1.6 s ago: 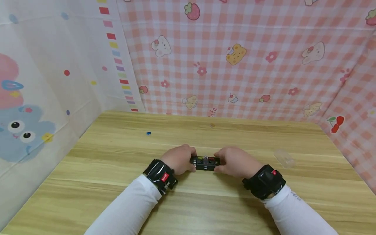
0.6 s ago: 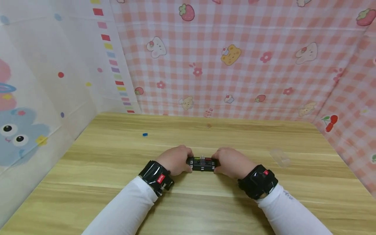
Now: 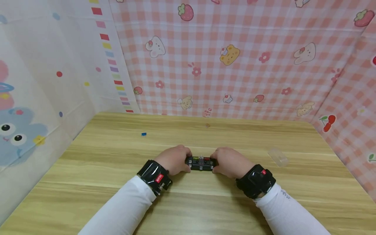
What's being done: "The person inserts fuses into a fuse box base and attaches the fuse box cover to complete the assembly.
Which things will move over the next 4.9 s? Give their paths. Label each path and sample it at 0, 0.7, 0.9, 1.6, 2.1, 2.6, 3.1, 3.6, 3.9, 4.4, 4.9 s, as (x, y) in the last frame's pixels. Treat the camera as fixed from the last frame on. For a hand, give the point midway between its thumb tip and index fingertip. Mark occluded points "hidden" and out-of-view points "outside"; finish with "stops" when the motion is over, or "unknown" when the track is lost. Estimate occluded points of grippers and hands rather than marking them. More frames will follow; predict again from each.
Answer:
left hand: (190, 162) (186, 157) (184, 154) (174, 143) (156, 133) (146, 132) (146, 132) (146, 134) (145, 135) (142, 133) (146, 136)

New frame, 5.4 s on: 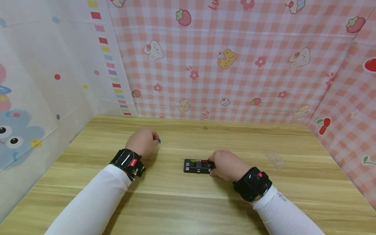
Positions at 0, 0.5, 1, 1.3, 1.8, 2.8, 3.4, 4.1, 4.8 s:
blue blade fuse: (159, 140) (175, 151) (184, 157) (189, 160) (193, 163) (194, 164) (194, 164) hidden hidden
left hand: (158, 141) (174, 150) (183, 156) (188, 158) (191, 161) stops

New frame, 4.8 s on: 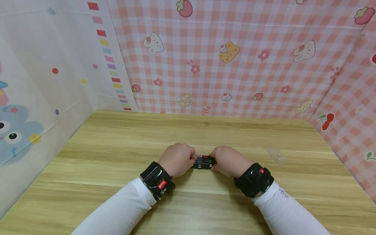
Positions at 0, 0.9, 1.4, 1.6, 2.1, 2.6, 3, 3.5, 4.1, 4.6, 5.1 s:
right hand: (209, 163) (209, 164) (209, 164) (209, 164) (208, 164) (208, 164) (209, 164) (209, 163) (208, 138) (206, 127) (207, 122)

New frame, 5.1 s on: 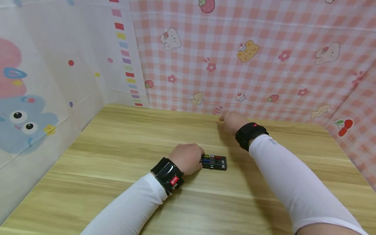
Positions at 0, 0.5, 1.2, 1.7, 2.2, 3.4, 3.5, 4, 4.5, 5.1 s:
orange blade fuse: (218, 123) (218, 123) (218, 123) (218, 124) (217, 124) hidden hidden hidden (224, 128) (224, 131)
right hand: (219, 122) (216, 122) (218, 124) (218, 124) (217, 124) (217, 125) (218, 124) (221, 126) (222, 129) (223, 133)

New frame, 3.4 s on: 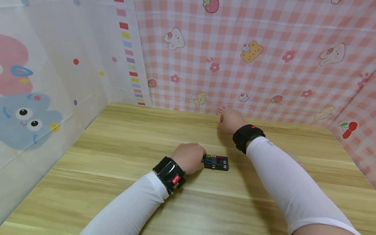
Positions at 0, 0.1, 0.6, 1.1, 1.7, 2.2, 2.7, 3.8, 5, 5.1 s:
orange blade fuse: hidden hidden hidden (226, 128) (227, 131) (228, 134) (227, 138) (225, 153) (220, 160) (220, 160)
right hand: (219, 125) (220, 125) (224, 127) (224, 129) (226, 133) (227, 135) (227, 140) (224, 154) (220, 160) (220, 160)

